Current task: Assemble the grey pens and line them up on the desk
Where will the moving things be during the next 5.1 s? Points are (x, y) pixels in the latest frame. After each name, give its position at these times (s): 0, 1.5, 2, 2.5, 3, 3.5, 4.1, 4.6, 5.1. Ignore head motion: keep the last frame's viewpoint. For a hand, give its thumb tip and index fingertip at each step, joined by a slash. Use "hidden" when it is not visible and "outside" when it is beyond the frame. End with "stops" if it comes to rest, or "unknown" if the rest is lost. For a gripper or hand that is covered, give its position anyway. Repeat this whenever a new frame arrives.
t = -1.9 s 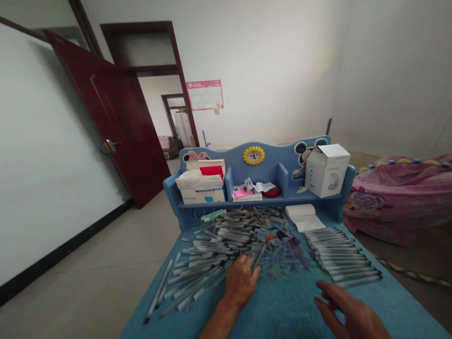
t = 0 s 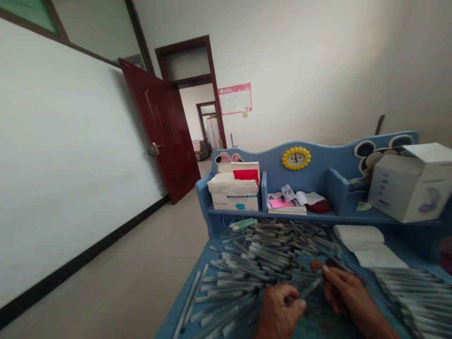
left hand: (301, 306)/(303, 305) (298, 302)/(302, 311) (298, 301)/(302, 310) (297, 301)/(300, 309) (299, 295)/(302, 302) stops
right hand: (321, 267)/(326, 291) (320, 274)/(324, 296) (324, 271)/(324, 290) (322, 274)/(321, 286) (325, 267)/(321, 274) (324, 271)/(319, 274) (323, 271)/(322, 287) (323, 277)/(322, 285) (324, 272)/(320, 283)

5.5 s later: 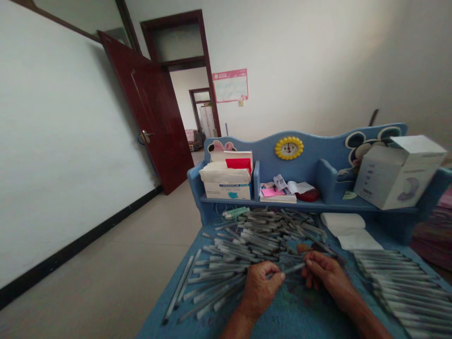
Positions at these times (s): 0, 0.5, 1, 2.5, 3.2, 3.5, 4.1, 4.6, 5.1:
grey pen: (291, 269) (291, 267) (291, 266) (296, 260) (281, 258) (268, 246) (276, 253) (286, 265) (294, 262)
thin pen refill: hidden hidden hidden hidden (310, 250) (312, 255) (303, 268) (301, 273) hidden
left hand: (281, 276)/(284, 280) (281, 272)/(282, 278) (282, 272)/(283, 278) (287, 273)/(289, 274) (274, 264)/(273, 262) (260, 253)/(258, 249) (269, 260)/(267, 257) (280, 272)/(280, 268) (283, 268)/(283, 276)
right hand: (305, 259)/(304, 266) (305, 256)/(306, 264) (303, 257)/(303, 259) (314, 249)/(306, 255) (324, 246)/(324, 255) (335, 244)/(334, 250) (319, 256)/(319, 264) (307, 257)/(311, 273) (315, 250)/(312, 261)

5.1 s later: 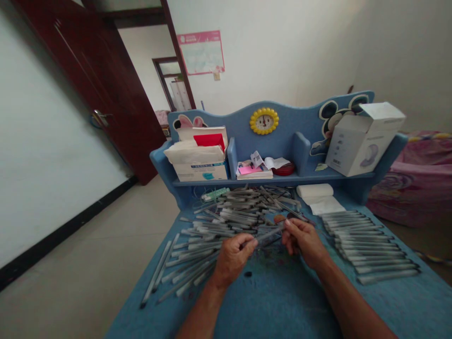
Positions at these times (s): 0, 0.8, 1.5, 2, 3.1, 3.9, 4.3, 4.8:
grey pen: (267, 235) (276, 236) (278, 230) (270, 237) (273, 236) (275, 236) (278, 232) (264, 240)
left hand: (256, 242)/(257, 249) (269, 250)/(267, 263) (258, 253)/(264, 250) (251, 251)/(255, 245) (243, 210)/(248, 207) (244, 211)/(252, 204) (258, 234)/(262, 232) (260, 238)/(263, 237)
right hand: (285, 222)/(284, 231) (283, 221)/(284, 230) (286, 218)/(286, 224) (278, 228)/(278, 234) (278, 225)/(279, 232) (282, 225)/(284, 230) (288, 220)/(289, 227) (269, 223)/(270, 227)

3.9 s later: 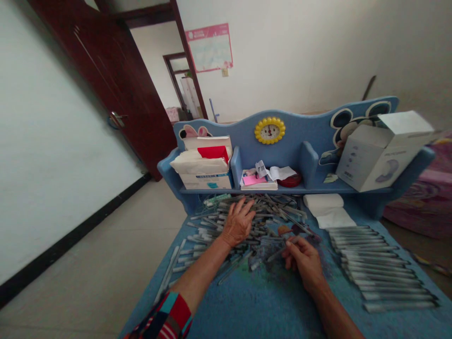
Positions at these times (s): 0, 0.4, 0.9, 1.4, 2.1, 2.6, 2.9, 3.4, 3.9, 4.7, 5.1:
grey pen: (278, 252) (282, 249) (266, 260) (255, 265) stops
grey pen: hidden hidden (258, 249) (243, 228) (254, 242) (260, 250) (261, 252) (263, 255) (264, 258) (266, 265) (265, 264)
thin pen refill: hidden hidden hidden hidden hidden (277, 238) (279, 239) (278, 244) (277, 246) (280, 255) hidden
left hand: (249, 221)/(256, 215) (261, 249)/(266, 246) (263, 255)/(266, 253) (242, 239)/(247, 237) (251, 251)/(252, 252) (253, 259)/(255, 259) (253, 261)/(256, 260) (255, 262)/(257, 265) (255, 265)/(260, 269) (256, 274)/(260, 277) (256, 272)/(260, 275)
right hand: (286, 241)/(287, 245) (292, 237)/(294, 243) (272, 242)/(273, 244) (282, 263)/(278, 258) (286, 257)/(284, 256) (297, 241)/(291, 239) (299, 241)/(294, 240) (297, 241)/(286, 241) (289, 243)/(288, 243) (292, 247)/(290, 250) (289, 253)/(290, 257)

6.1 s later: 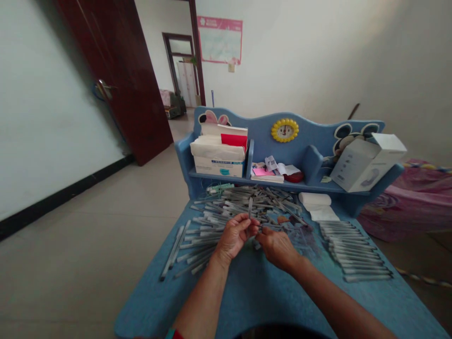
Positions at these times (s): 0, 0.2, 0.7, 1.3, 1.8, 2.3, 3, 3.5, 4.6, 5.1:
grey pen: (250, 210) (249, 209) (252, 210) (260, 219) (272, 233) (275, 235) (280, 240) (286, 250) stops
small black pen tip: hidden hidden hidden (280, 223) (291, 228) (288, 227) (290, 234) (298, 246) stops
left hand: (252, 223)/(251, 220) (251, 222)/(249, 218) (253, 224)/(251, 220) (258, 230)/(257, 228) (266, 244)/(267, 240) (267, 245)/(268, 243) (270, 250)/(271, 248) (275, 260)/(276, 257) (277, 261)/(278, 259) (278, 263)/(278, 258)
right hand: (264, 242)/(260, 244) (266, 242)/(262, 245) (261, 238)/(260, 239) (284, 224)/(282, 224) (294, 230)/(292, 226) (292, 231)/(291, 227) (291, 235)/(291, 239) (299, 247)/(295, 244) (295, 244)/(303, 259) (295, 242)/(305, 261)

